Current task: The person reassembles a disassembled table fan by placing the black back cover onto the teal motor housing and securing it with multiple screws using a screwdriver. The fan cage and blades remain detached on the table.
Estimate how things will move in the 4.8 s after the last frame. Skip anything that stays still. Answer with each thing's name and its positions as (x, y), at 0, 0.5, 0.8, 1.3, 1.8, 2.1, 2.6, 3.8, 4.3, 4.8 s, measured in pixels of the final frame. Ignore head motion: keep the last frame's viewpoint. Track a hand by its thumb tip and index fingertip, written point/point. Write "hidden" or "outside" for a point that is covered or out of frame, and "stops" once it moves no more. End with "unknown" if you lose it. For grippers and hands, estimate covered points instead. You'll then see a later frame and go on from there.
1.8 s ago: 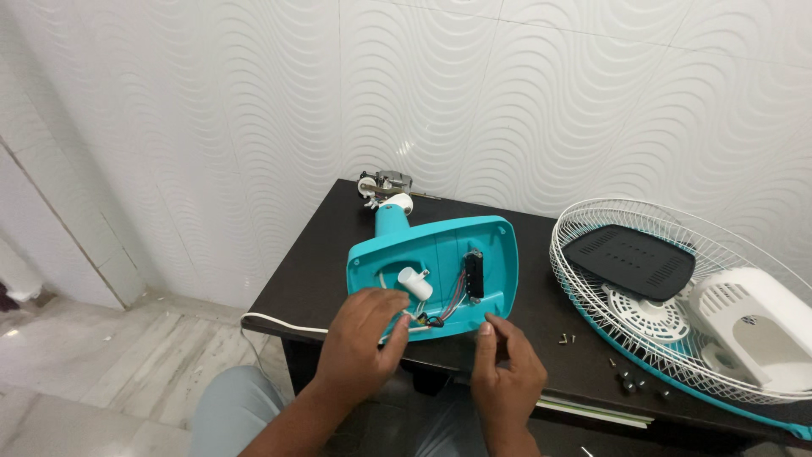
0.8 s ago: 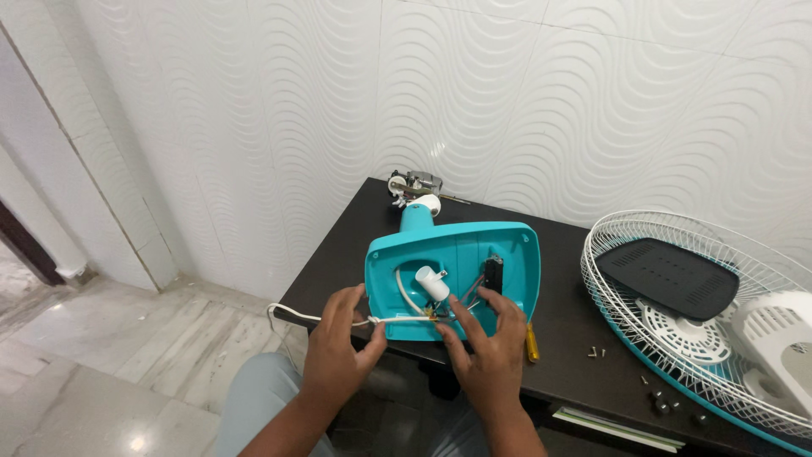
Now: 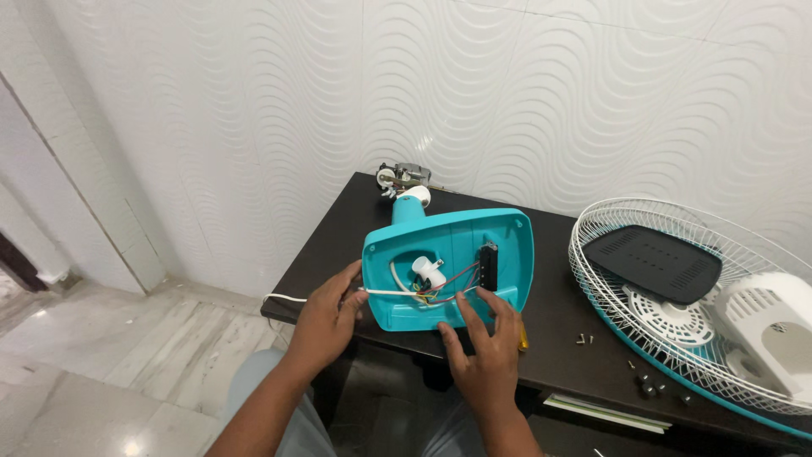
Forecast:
teal fan base housing: (447, 269) (461, 263) (463, 265) (463, 269) (457, 268) (455, 267) (455, 269) (458, 267) (457, 267) (427, 265)
black vented cover plate: (652, 264) (652, 264) (652, 264) (652, 264) (652, 264) (652, 264) (652, 264) (652, 254) (741, 183) (539, 271)
left hand: (363, 295)/(361, 263) (378, 286)/(381, 258) (382, 287)/(385, 262) (380, 277)/(384, 267) (374, 277)/(388, 265) (375, 288)/(387, 268) (377, 287)/(385, 267) (378, 285)/(389, 269) stops
right hand: (441, 328)/(459, 297) (456, 322)/(462, 322) (453, 321)/(467, 310) (451, 326)/(457, 316) (493, 330)/(499, 323) (516, 337)/(522, 333) (594, 316)/(603, 308) (668, 280)/(681, 276) (785, 258)/(810, 272) (590, 326)/(589, 320)

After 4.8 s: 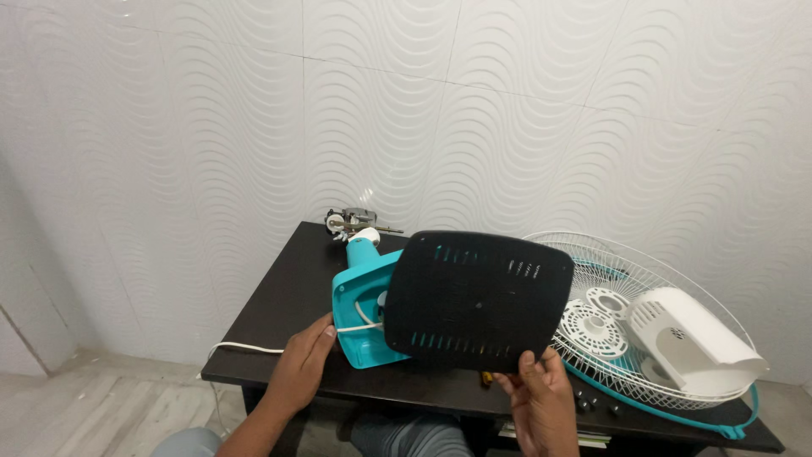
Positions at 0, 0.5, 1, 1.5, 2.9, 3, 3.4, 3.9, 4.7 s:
teal fan base housing: (378, 306) (404, 285) (405, 290) (403, 288) (386, 299) (395, 302) (407, 282) (411, 279) (399, 299)
black vented cover plate: (478, 302) (424, 318) (417, 319) (413, 313) (389, 310) (398, 313) (407, 285) (411, 279) (397, 320)
left hand: (330, 325)/(344, 314) (330, 325)/(341, 306) (341, 334)/(351, 320) (354, 338)/(344, 308) (324, 299)/(323, 312) (329, 295)/(327, 307) (323, 263)/(333, 268) (328, 267)/(340, 259) (337, 256)/(326, 254)
right hand: (526, 348)/(524, 343) (482, 344)/(486, 338) (477, 337)/(480, 333) (468, 333)/(484, 325) (460, 316)/(458, 315) (467, 320)/(465, 314) (483, 305)/(490, 281) (492, 303)/(507, 267) (467, 326)/(486, 306)

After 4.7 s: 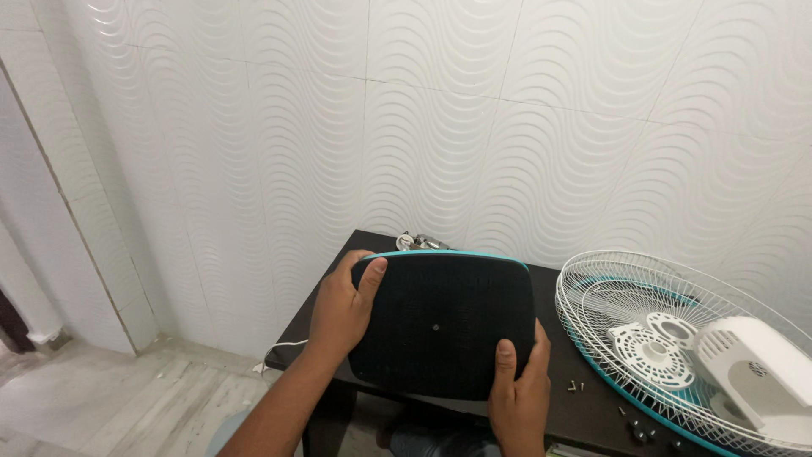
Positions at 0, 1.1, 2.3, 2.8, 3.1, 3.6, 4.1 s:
black vented cover plate: (438, 325) (443, 342) (435, 325) stops
left hand: (384, 259)/(374, 258) (403, 316)/(382, 311) (406, 343)/(383, 322) stops
right hand: (508, 337)/(528, 320) (513, 309)/(512, 307) (556, 405)/(574, 398) (643, 450)/(669, 448) (641, 443)/(663, 440) (642, 441)/(654, 438) (647, 436)/(651, 434)

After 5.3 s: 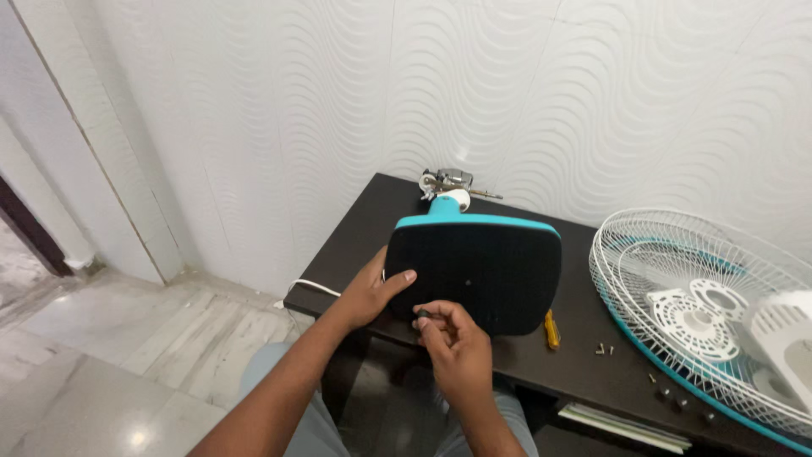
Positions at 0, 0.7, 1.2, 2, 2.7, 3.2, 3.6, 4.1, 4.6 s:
teal fan base housing: (475, 256) (490, 254) (507, 260) (514, 262) stops
black vented cover plate: (471, 279) (491, 283) (512, 287) stops
yellow screwdriver: (551, 329) (551, 329) (551, 329) (552, 335) (553, 341) (532, 329) (481, 306) (477, 304) (467, 293)
black rubber foot with screw: (421, 315) (439, 245) (445, 249) (449, 256) stops
left hand: (413, 274)/(414, 246) (429, 253)/(429, 210) (447, 262)/(443, 217) (448, 271)/(457, 227) (453, 268)/(469, 237) (448, 264)/(460, 233) stops
right hand: (423, 318)/(422, 309) (441, 254)/(445, 241) (447, 258)/(452, 240) (511, 270)/(526, 254) (545, 344)/(567, 326) (554, 340)/(567, 334) (480, 324)/(497, 311) (475, 323)/(490, 307) (470, 325)/(474, 307)

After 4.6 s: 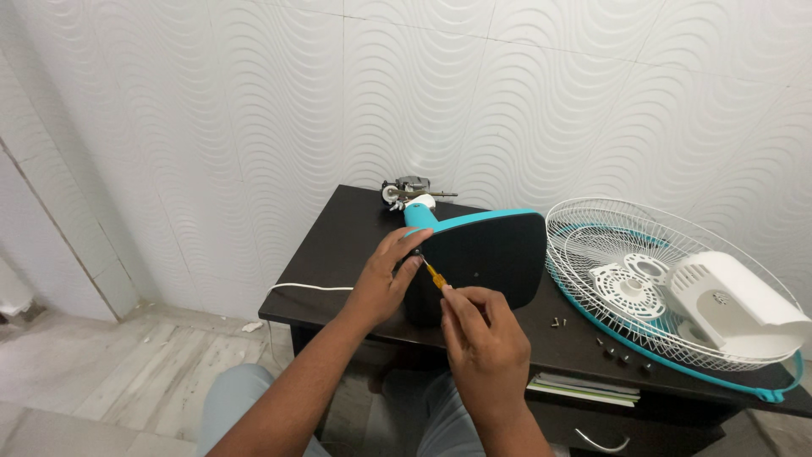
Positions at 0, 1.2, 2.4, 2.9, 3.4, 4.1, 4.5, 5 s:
left hand: (418, 260)/(429, 229) (416, 261)/(427, 230) (421, 261)/(429, 231) (430, 262)/(435, 234) (450, 267)/(435, 223) stops
right hand: (445, 305)/(447, 288) (438, 286)/(449, 269) (437, 284)/(454, 276) (436, 292)/(454, 280) (448, 277)/(460, 282) (445, 268)/(462, 290) (443, 278)/(459, 273) (448, 282)/(461, 271)

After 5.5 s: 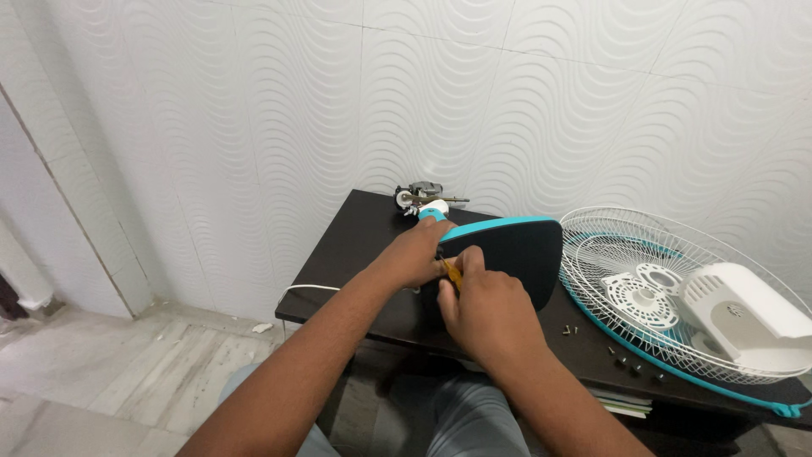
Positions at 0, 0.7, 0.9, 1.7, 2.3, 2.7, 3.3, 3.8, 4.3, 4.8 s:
left hand: (455, 269)/(457, 230) (451, 271)/(450, 231) (449, 271)/(446, 226) (450, 274)/(452, 239) (457, 272)/(450, 245) (453, 271)/(448, 238) (455, 275)/(447, 236) (457, 274)/(448, 235) (457, 272)/(448, 245) (459, 272)/(446, 234)
right hand: (448, 280)/(462, 271) (454, 274)/(468, 263) (459, 290)/(460, 274) (457, 297)/(453, 267) (462, 266)/(458, 270) (465, 299)/(463, 271) (459, 279)/(467, 256) (461, 263)/(455, 265) (455, 288)/(462, 263) (464, 260)/(455, 267)

